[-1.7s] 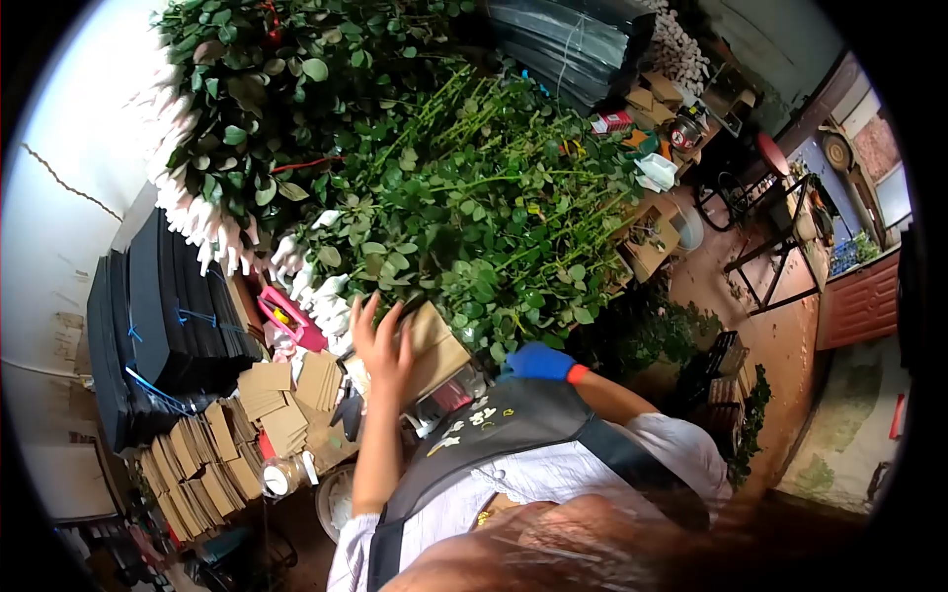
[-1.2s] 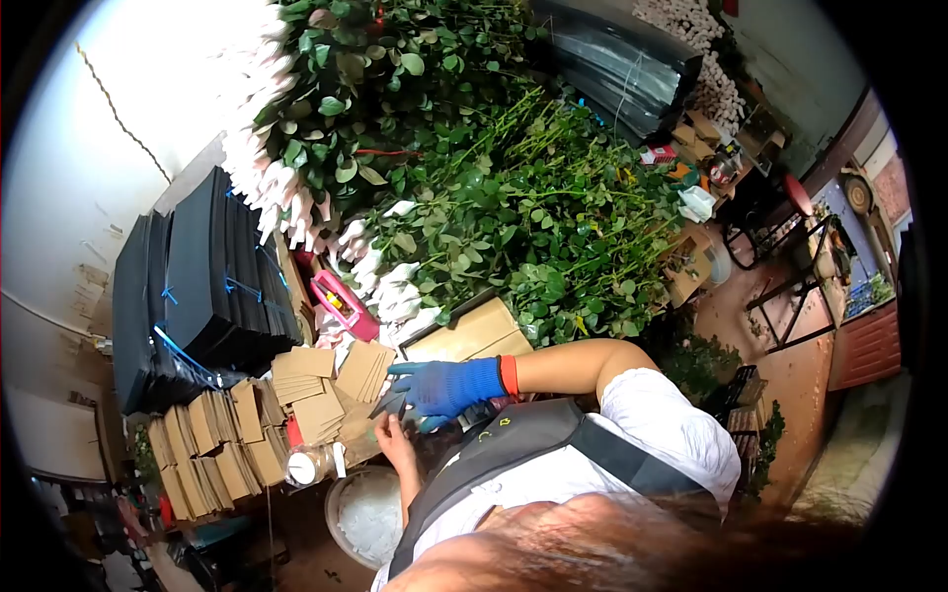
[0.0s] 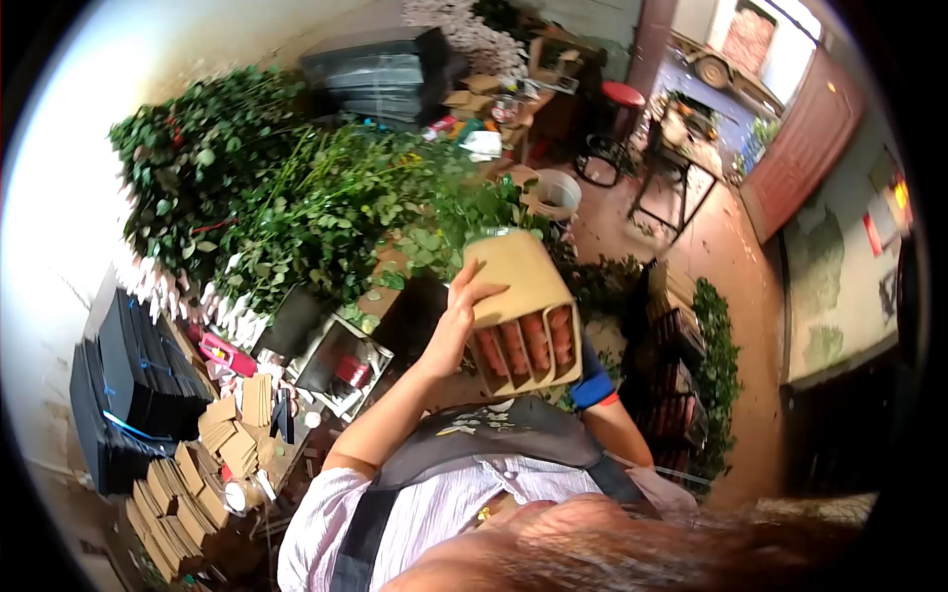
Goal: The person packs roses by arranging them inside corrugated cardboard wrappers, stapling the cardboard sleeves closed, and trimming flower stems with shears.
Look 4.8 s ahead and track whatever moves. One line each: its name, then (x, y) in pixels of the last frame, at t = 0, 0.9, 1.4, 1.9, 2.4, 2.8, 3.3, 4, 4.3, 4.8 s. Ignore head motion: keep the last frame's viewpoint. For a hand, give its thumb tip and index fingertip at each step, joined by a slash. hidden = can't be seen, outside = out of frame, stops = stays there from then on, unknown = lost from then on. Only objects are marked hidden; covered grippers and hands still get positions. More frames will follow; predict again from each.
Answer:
rose bouquet in brown cardboard sleeve: (515, 289) (813, 389) (735, 508) (660, 555) (552, 574) (539, 555) (582, 536) hidden hidden hidden
left hand: (469, 313)/(498, 280) (548, 342)/(547, 345) unknown
right hand: (553, 311)/(530, 293) (837, 409)/(823, 391) (758, 522)/(750, 512) (657, 577)/(653, 571) (546, 585)/(541, 589) (529, 557)/(526, 563) (545, 504)/(540, 507) (486, 354)/(480, 348) (418, 320)/(421, 314) (405, 223)/(416, 223)

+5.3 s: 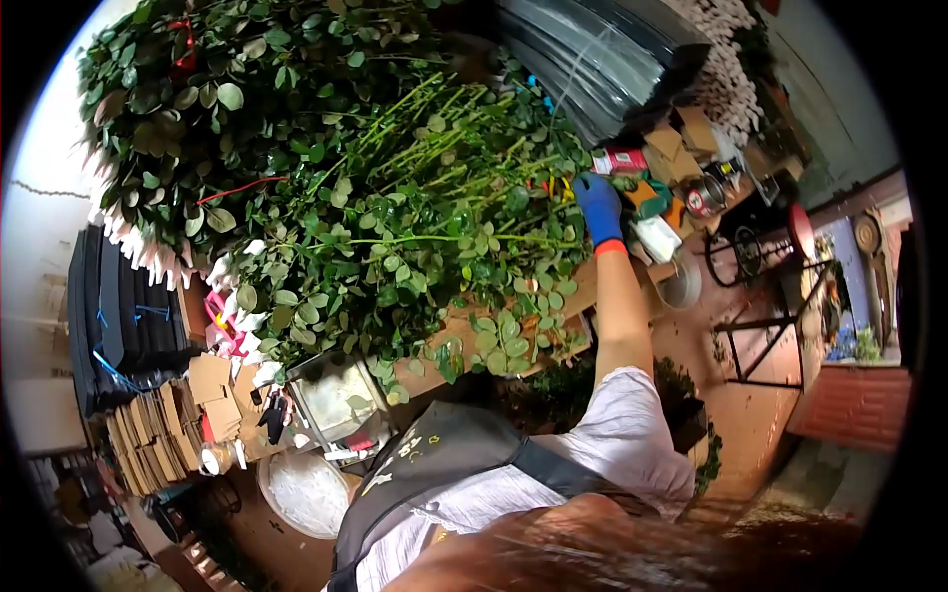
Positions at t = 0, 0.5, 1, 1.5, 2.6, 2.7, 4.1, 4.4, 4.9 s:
scissors with yellow and red handles: (554, 188) (554, 179) (583, 143) (277, 382) (248, 190) (249, 181) (224, 53) (224, 124) (241, 172)
left hand: (367, 475)/(361, 478) (389, 499)/(381, 503) (276, 392)/(267, 379) (260, 333)/(261, 302) (210, 388)/(193, 370) (217, 395)/(204, 379) (249, 400)/(246, 389) (246, 404)/(242, 392) (256, 402)/(254, 392)
right hand: (575, 181)/(581, 178) (567, 173)/(572, 167) (614, 105)/(619, 81) (302, 400)/(284, 377) (249, 209)/(265, 166) (246, 201)/(263, 161) (214, 73)/(258, 37) (219, 149)/(243, 105) (234, 185)/(258, 156)

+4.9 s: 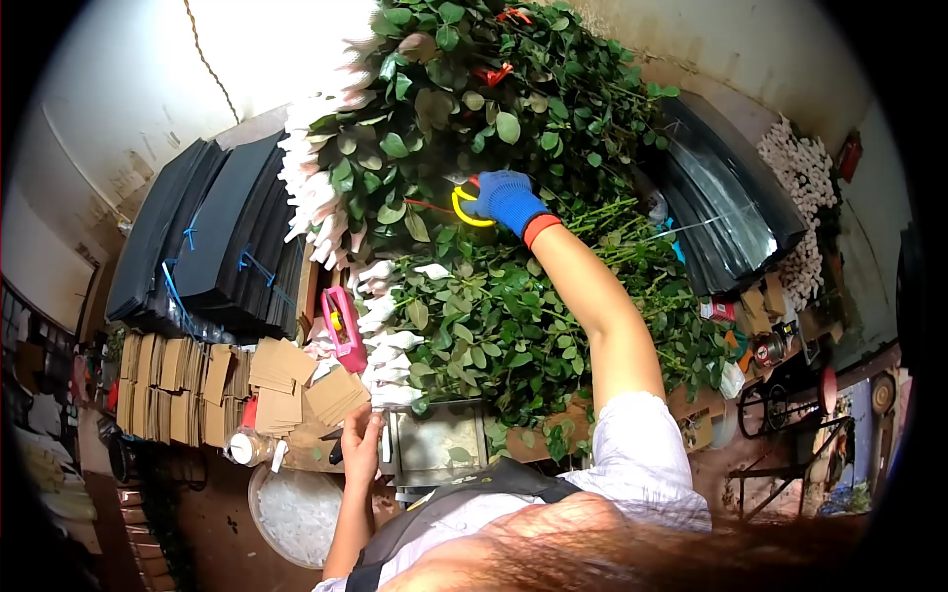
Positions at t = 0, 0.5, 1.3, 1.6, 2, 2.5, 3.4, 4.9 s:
scissors with yellow and red handles: (465, 195) (548, 121) (558, 60) (514, 167) (612, 22) (553, 32) (575, 307) (533, 217)
bunch of leafy roses with white bud nets: (452, 41) (452, 41) (441, 51) (459, 99) (469, 81) (449, 57) (500, 289) (492, 307)
left hand: (375, 419)/(370, 407) (361, 378)/(354, 358) (305, 81)/(335, 95) (315, 81)/(334, 96) (310, 76)/(329, 98) (300, 72)/(325, 89) (317, 93)/(332, 100) (434, 319)/(415, 280)
right hand: (461, 204)/(484, 191) (559, 146)/(570, 125) (597, 69)/(575, 52) (544, 170)/(542, 161) (618, 25)/(613, 12) (561, 19)/(557, 17) (584, 312)/(601, 303) (545, 211)/(546, 202)

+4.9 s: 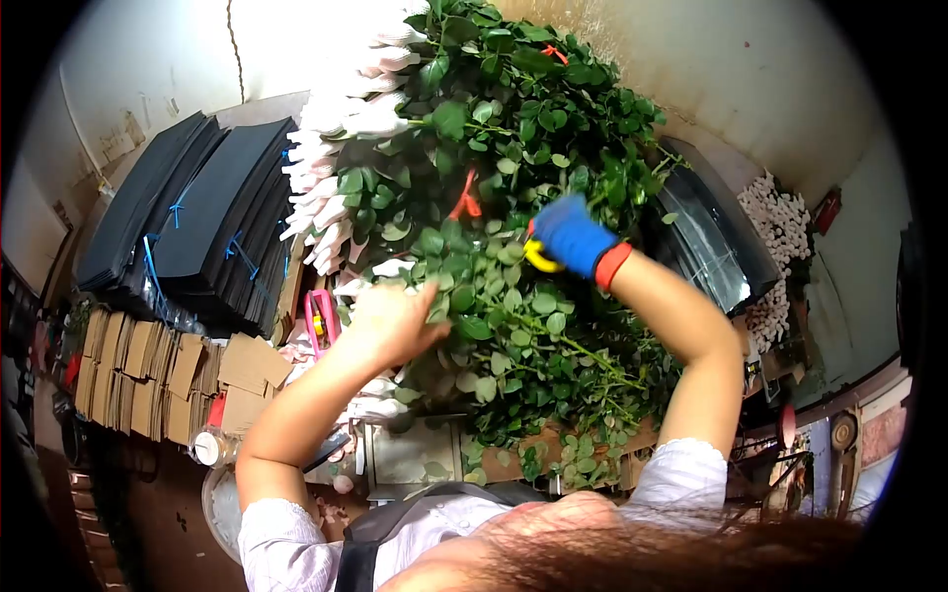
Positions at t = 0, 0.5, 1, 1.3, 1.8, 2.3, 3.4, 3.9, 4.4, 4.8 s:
scissors with yellow and red handles: (536, 246) (568, 269) (679, 396) (653, 429) (650, 408) stops
black corrugated wrapper sheet: hidden hidden hidden hidden hidden (167, 246) (196, 357) (269, 378) (377, 460) (370, 453)
left hand: (443, 336)/(425, 295) (439, 381)/(440, 310) (419, 398)/(413, 355) (466, 442)/(471, 423) (412, 461)/(411, 453) (169, 326)/(144, 310) (306, 514)/(293, 527) (306, 458)/(333, 463) (356, 472)/(341, 477) (412, 477)/(412, 432)
right hand: (549, 241)/(550, 234) (581, 277)/(587, 268) (664, 401)/(676, 393) (648, 431)/(663, 427) (628, 423)/(626, 410) (390, 502)/(389, 476) (331, 450)/(357, 384) (553, 480)/(567, 427) (417, 421)/(413, 409) (387, 446)/(374, 422)

